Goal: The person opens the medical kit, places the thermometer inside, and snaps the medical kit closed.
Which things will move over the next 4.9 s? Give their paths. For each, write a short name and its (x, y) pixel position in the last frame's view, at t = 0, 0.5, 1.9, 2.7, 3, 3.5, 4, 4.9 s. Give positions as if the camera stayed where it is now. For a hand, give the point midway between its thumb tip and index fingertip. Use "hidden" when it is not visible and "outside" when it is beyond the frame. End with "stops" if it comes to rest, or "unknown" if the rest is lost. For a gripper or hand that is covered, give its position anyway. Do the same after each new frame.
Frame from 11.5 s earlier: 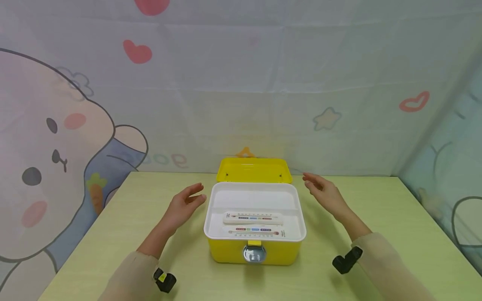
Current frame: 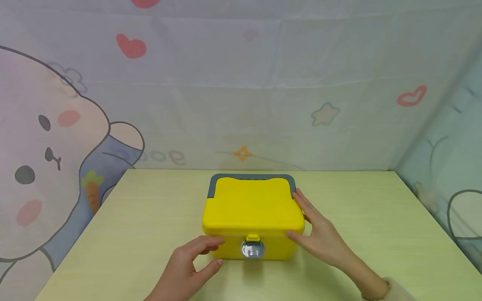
left hand: (224, 245) (239, 248) (245, 241) (245, 237) stops

